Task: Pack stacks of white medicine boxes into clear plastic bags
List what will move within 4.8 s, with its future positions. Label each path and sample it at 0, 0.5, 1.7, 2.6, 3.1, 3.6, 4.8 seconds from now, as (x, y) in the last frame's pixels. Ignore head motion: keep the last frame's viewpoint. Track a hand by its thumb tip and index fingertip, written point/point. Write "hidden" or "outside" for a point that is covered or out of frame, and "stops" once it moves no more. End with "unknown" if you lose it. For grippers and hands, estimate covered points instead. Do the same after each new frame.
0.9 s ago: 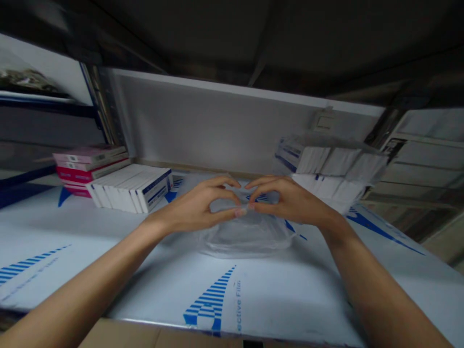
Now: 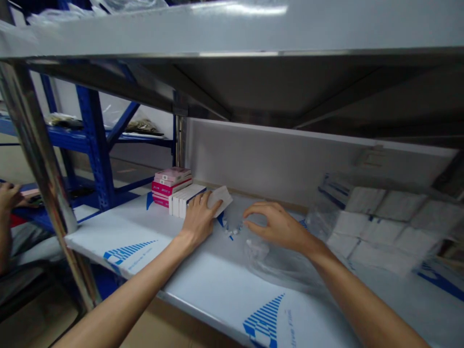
clear plastic bag: (283, 261) (301, 266) (285, 267) (272, 264) (282, 262) (290, 262) (311, 246)
stack of white and blue medicine boxes: (217, 202) (310, 221) (294, 250) (288, 252) (298, 251) (301, 251) (308, 255)
left hand: (211, 216)/(222, 201) (274, 225)/(294, 218) (265, 253)/(280, 216) (251, 242)/(255, 246) (269, 243)/(262, 247) (259, 255)/(259, 251) (327, 237)/(321, 219)
right hand: (248, 223)/(241, 220) (321, 232)/(323, 198) (326, 269)/(308, 247) (299, 270)/(285, 233) (310, 246)/(299, 231) (327, 228)/(322, 222) (317, 212)/(316, 210)

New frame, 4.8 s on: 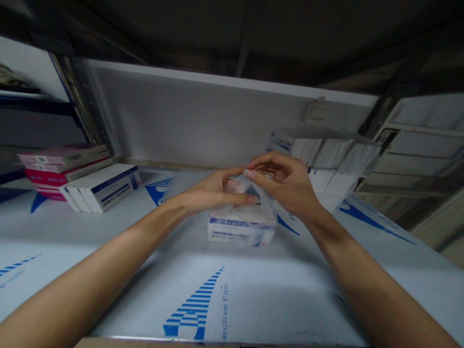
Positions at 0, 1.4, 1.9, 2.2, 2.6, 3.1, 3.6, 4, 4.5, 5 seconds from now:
clear plastic bag: (241, 215) (242, 209) (247, 219) (249, 232) (246, 224) (240, 224) (244, 224) stops
stack of white and blue medicine boxes: (241, 224) (243, 222) (246, 227) (249, 236) (244, 232) (241, 231) (241, 231) (243, 231) (245, 228) (243, 226)
left hand: (259, 200)/(259, 181) (238, 169)/(236, 169) (259, 211)/(265, 199) (260, 215)/(267, 216) (260, 181)/(250, 211) (253, 182)/(248, 187) (252, 200)/(256, 199) (247, 208)/(255, 212) (250, 224)/(260, 212) (237, 242)/(257, 210)
right hand: (246, 173)/(248, 171) (253, 185)/(254, 167) (256, 192)/(254, 191) (238, 209)/(232, 201) (254, 186)/(249, 175) (245, 207)/(237, 209) (246, 202)/(242, 165) (247, 192)/(243, 171) (249, 190)/(253, 186) (248, 199)/(253, 199)

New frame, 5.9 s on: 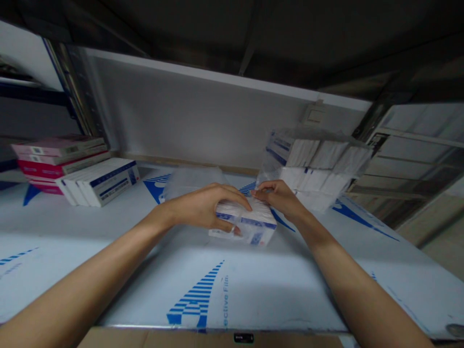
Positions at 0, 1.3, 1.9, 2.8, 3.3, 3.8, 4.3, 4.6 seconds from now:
clear plastic bag: (245, 220) (319, 234) (322, 223) stops
stack of white and blue medicine boxes: (244, 222) (319, 236) (323, 226) stops
clear plastic bag: (192, 181) (192, 181) (192, 181) (204, 184) (215, 185) stops
left hand: (238, 235)/(254, 215) (260, 213)/(265, 209) (308, 258)/(310, 224) (199, 198)/(204, 193) (195, 193)/(200, 191) (199, 188)/(197, 189) (201, 183)/(198, 182) (201, 183)/(205, 177)
right hand: (249, 192)/(254, 197) (319, 225)/(323, 205) (318, 214)/(327, 198) (222, 204)/(219, 197) (233, 194)/(231, 192) (238, 188)/(241, 190) (232, 199)/(229, 197) (240, 198)/(227, 193)

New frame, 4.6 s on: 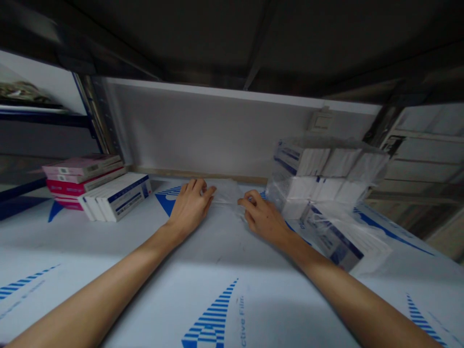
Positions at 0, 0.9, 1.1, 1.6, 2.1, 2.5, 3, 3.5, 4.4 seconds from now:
clear plastic bag: (225, 196) (229, 196) (227, 196) (227, 196) (230, 197) (232, 197) (231, 199) (232, 204) (238, 245)
left hand: (211, 196)/(214, 189) (199, 202)/(217, 193) (202, 203)/(212, 201) (200, 202)/(212, 199) (203, 199)/(210, 197) (207, 201)/(209, 204) (203, 201)/(211, 198) (208, 201)/(218, 188) (213, 263)/(227, 233)
right hand: (251, 210)/(237, 204) (249, 205)/(245, 205) (258, 208)/(245, 205) (254, 207)/(252, 210) (258, 206)/(254, 203) (260, 206)/(253, 197) (256, 209)/(248, 201) (265, 209)/(246, 199) (279, 254)/(258, 236)

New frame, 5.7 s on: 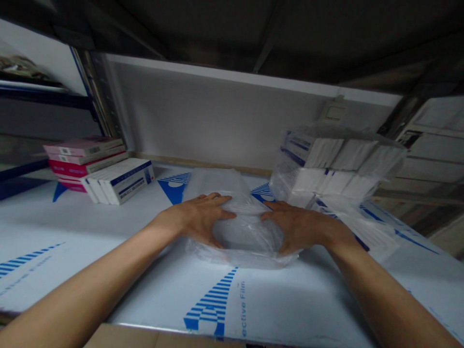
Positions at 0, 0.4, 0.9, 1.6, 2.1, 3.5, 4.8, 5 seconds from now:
stack of white and blue medicine boxes: (119, 181) (119, 181) (119, 181) (124, 171) (211, 164) (259, 212) (251, 233) (253, 231)
left hand: (220, 252)/(235, 217) (238, 239)/(247, 221) (182, 199)/(188, 196) (121, 185)/(129, 174) (178, 187)/(188, 175) (235, 212)/(249, 176) (205, 243)/(201, 240) (206, 226)/(193, 226)
right hand: (282, 256)/(260, 224) (271, 248)/(257, 227) (205, 204)/(204, 201) (149, 203)/(130, 189) (233, 204)/(236, 149) (293, 247)/(268, 198) (301, 213)/(296, 202) (317, 196)/(314, 179)

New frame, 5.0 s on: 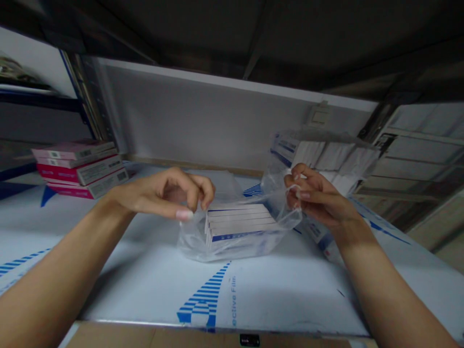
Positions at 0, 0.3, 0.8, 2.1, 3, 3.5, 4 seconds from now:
clear plastic bag: (238, 230) (241, 214) (242, 222) (241, 225) (235, 229) (344, 213) (343, 203)
stack of white and blue medicine boxes: (240, 227) (240, 226) (242, 232) (241, 232) (235, 230) (343, 214) (340, 203)
left hand: (196, 224)/(185, 224) (228, 180)/(244, 166) (263, 180)/(252, 203) (248, 195)/(251, 194) (241, 172)/(233, 189) (276, 181)/(274, 194) unknown
right hand: (298, 195)/(296, 179) (285, 178)/(288, 161) (254, 190)/(254, 183) (252, 195)/(255, 179) (244, 234)/(231, 204) (341, 196)/(342, 177) (339, 186)/(348, 177)

